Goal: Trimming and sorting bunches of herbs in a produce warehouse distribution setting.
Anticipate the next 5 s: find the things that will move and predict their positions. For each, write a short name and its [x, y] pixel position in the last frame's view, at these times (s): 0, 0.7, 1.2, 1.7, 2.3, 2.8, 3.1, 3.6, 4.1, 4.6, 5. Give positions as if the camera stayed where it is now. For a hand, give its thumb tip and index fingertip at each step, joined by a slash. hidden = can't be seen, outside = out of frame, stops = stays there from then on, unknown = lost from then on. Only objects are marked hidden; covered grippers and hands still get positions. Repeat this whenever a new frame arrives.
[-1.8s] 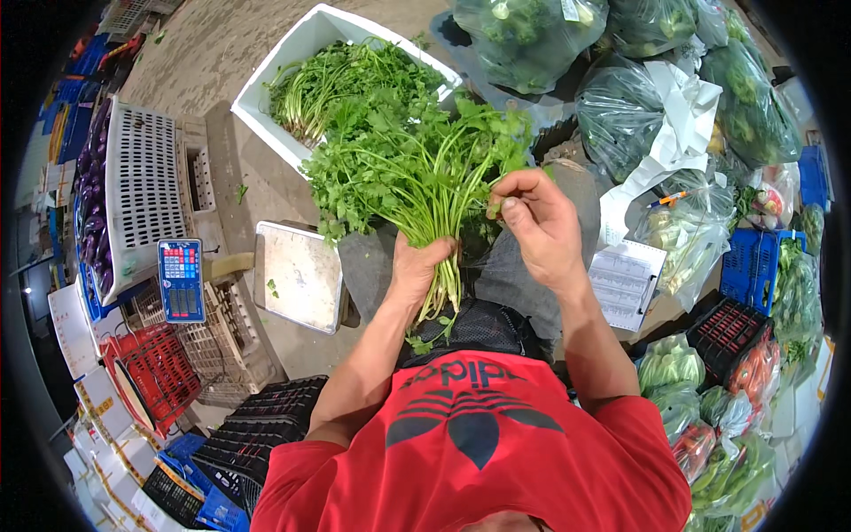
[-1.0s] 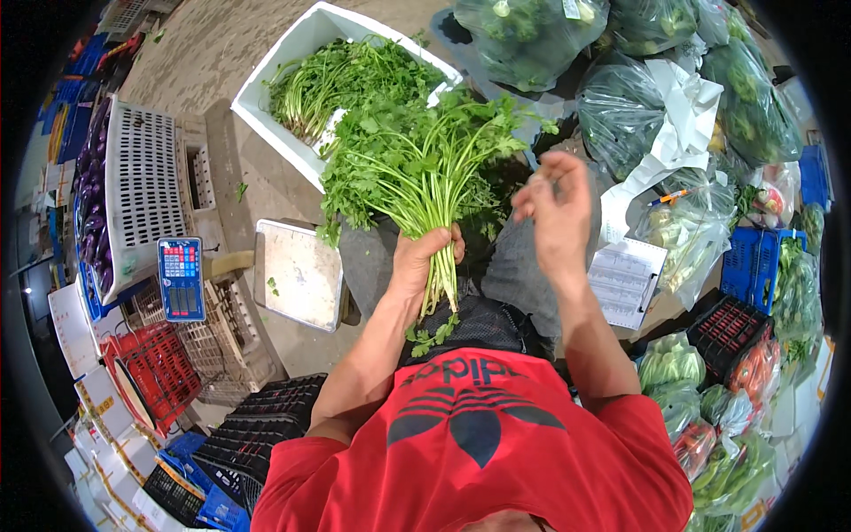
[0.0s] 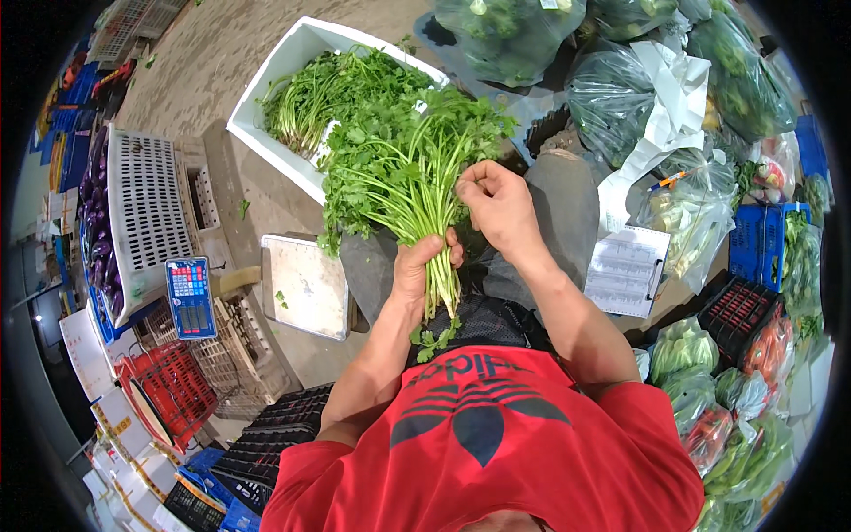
bunch of cilantro: [419, 186] [411, 186] [384, 183] [391, 183] [399, 181] [380, 179] [391, 194] [392, 200] [396, 192] [372, 194] [364, 192]
left hand: [439, 238]/[449, 230] [428, 224]/[437, 219] [381, 224]/[397, 231] [385, 247]/[418, 205] [389, 239]/[415, 242] [406, 220]/[411, 214] [433, 240]/[423, 215] [441, 254]/[432, 221] [417, 230]/[424, 225] [392, 238]/[404, 230] [380, 243]/[392, 231]
right hand: [465, 184]/[469, 186] [458, 220]/[460, 216] [558, 284]/[552, 279] [459, 169]/[449, 150] [463, 179]/[467, 172] [496, 269]/[492, 262] [471, 212]/[467, 204] [426, 198]/[429, 200] [457, 275]/[454, 269] [542, 232]/[532, 235] [546, 177]/[546, 166]

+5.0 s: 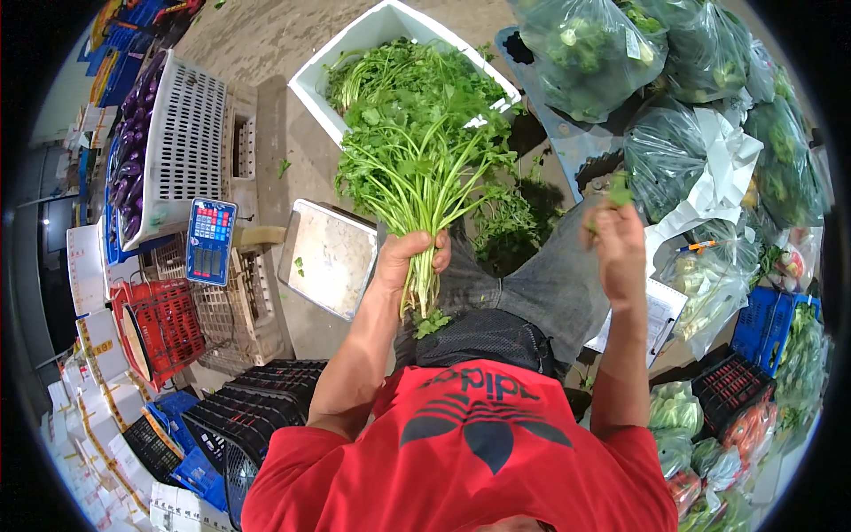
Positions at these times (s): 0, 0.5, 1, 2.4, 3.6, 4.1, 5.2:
bunch of cilantro: [423, 184] [470, 192] [461, 190] [434, 185] [430, 170] [498, 172] [473, 187]
left hand: [427, 236]/[439, 228] [462, 268]/[438, 228] [470, 266]/[449, 214] [449, 244]/[435, 208] [449, 225]/[428, 193] [477, 279]/[454, 225] [466, 253]/[481, 232]
right hand: [596, 214]/[598, 204] [465, 230]/[448, 221] [475, 226]/[458, 230] [544, 237]/[542, 227] [551, 242]/[552, 238] [469, 224]/[459, 216] [494, 217]/[489, 220]

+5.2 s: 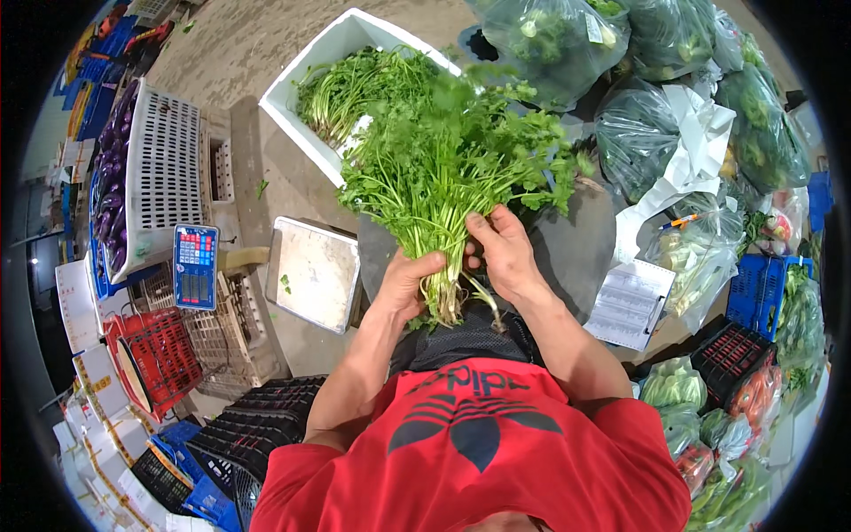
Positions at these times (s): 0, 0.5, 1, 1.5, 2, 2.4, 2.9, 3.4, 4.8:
bunch of cilantro: [445, 186] [452, 187] [459, 199] [452, 199] [444, 193] [455, 192] [432, 180] [461, 190] [440, 197]
left hand: [444, 252]/[458, 231] [455, 261]/[461, 236] [447, 262]/[471, 246] [469, 265]/[469, 244] [474, 262]/[469, 230] [468, 264]/[467, 257] [463, 244]/[459, 222] [463, 287]/[444, 227] [461, 264]/[450, 222]
right hand: [470, 214]/[465, 217] [470, 225]/[468, 221] [472, 237]/[471, 232] [504, 223]/[508, 225] [493, 193]/[494, 183] [451, 279]/[446, 266] [500, 262]/[503, 239] [475, 221]/[440, 213] [476, 216]/[497, 212]

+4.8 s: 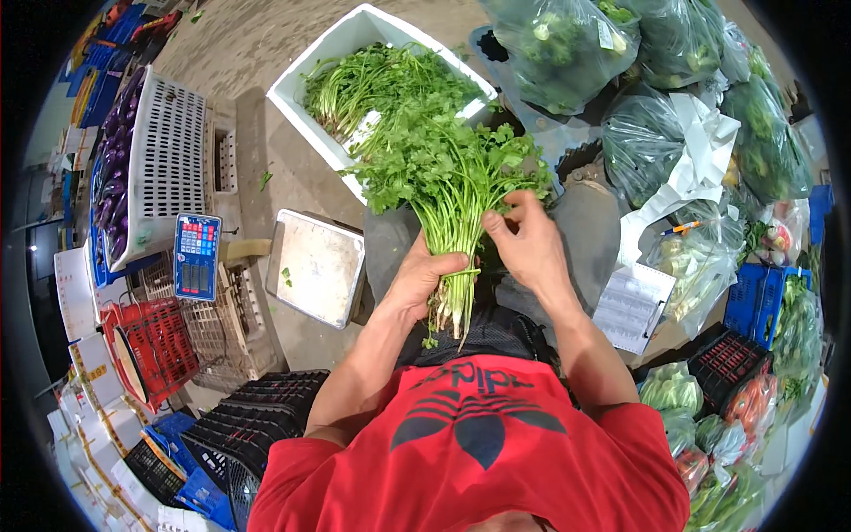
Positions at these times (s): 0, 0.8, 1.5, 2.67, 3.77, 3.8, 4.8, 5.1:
bunch of cilantro: [449, 193] [425, 186] [420, 183] [429, 182] [440, 190] [440, 190] [450, 195] [456, 193]
left hand: [469, 261]/[459, 219] [443, 234]/[444, 220] [444, 239]/[436, 212] [455, 237]/[443, 213] [463, 268]/[463, 233] [465, 267]/[463, 233] [470, 253]/[461, 217] [477, 258]/[467, 214]
right hand: [486, 214]/[506, 210] [472, 314]/[476, 312] [484, 182]/[492, 172] [445, 313]/[442, 308] [504, 174]/[504, 152] [504, 172]/[505, 151] [534, 183]/[529, 167] [505, 183]/[507, 178]

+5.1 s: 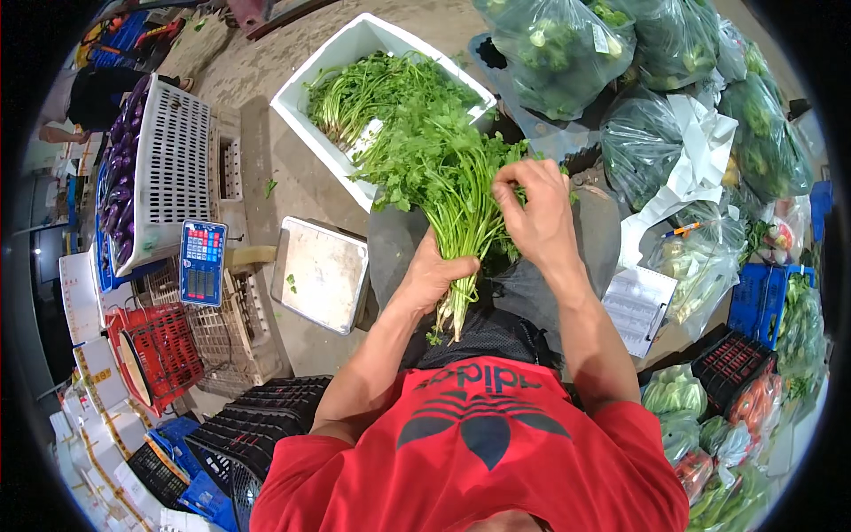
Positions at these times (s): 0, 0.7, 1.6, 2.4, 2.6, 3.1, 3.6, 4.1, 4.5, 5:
bunch of cilantro: [455, 199] [501, 192] [667, 196] [642, 86] [656, 46] [740, 352] hidden [625, 30] outside hidden
white foam box of herbs: [376, 101] [376, 101] [376, 101] [353, 100] [312, 87] outside stops
left hand: [476, 262]/[466, 219] [491, 274]/[485, 227] [549, 162]/[545, 147] [355, 181]/[351, 184] [328, 194]/[312, 199] [315, 139]/[323, 149] outside outside unknown
right hand: [501, 189]/[503, 183] [489, 235]/[462, 218] [655, 223]/[642, 210] [670, 120]/[659, 123] [670, 76]/[661, 88] [718, 380]/[706, 387] unknown

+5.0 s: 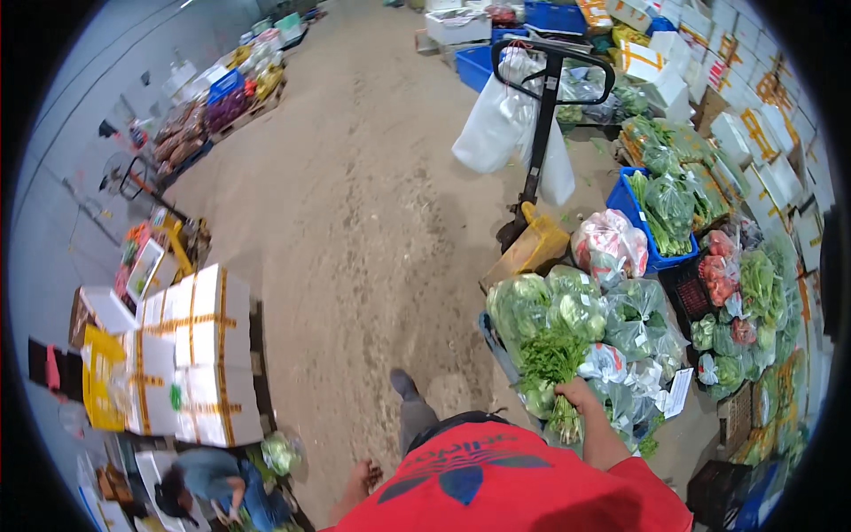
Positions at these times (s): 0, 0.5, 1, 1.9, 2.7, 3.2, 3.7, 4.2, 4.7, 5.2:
bunch of cilantro: [556, 366] [503, 337] [532, 224] [429, 201] [397, 139] [397, 149] [411, 134] [414, 141] [412, 137] [401, 147]
bundle of white plastic bags: [499, 122] [499, 122] [499, 122] [529, 154] [535, 122] [534, 114] [532, 95] [530, 88] [529, 93] [528, 127]
left hand: [371, 454]/[377, 459] [338, 198]/[341, 200] [460, 104]/[462, 110] [540, 126]/[540, 133] [575, 106]/[580, 107] [581, 94]/[580, 98] [575, 81]/[576, 83] [564, 78]/[568, 78] [529, 86]/[533, 84] [566, 110]/[566, 117]
right hand: [557, 393]/[560, 393] [485, 358]/[487, 363] [511, 244]/[513, 246] [401, 189]/[400, 195] [382, 122]/[377, 126] [381, 134]/[377, 134] [386, 117]/[385, 118] [395, 128]/[392, 128] [394, 123]/[390, 123] [385, 129]/[382, 131]

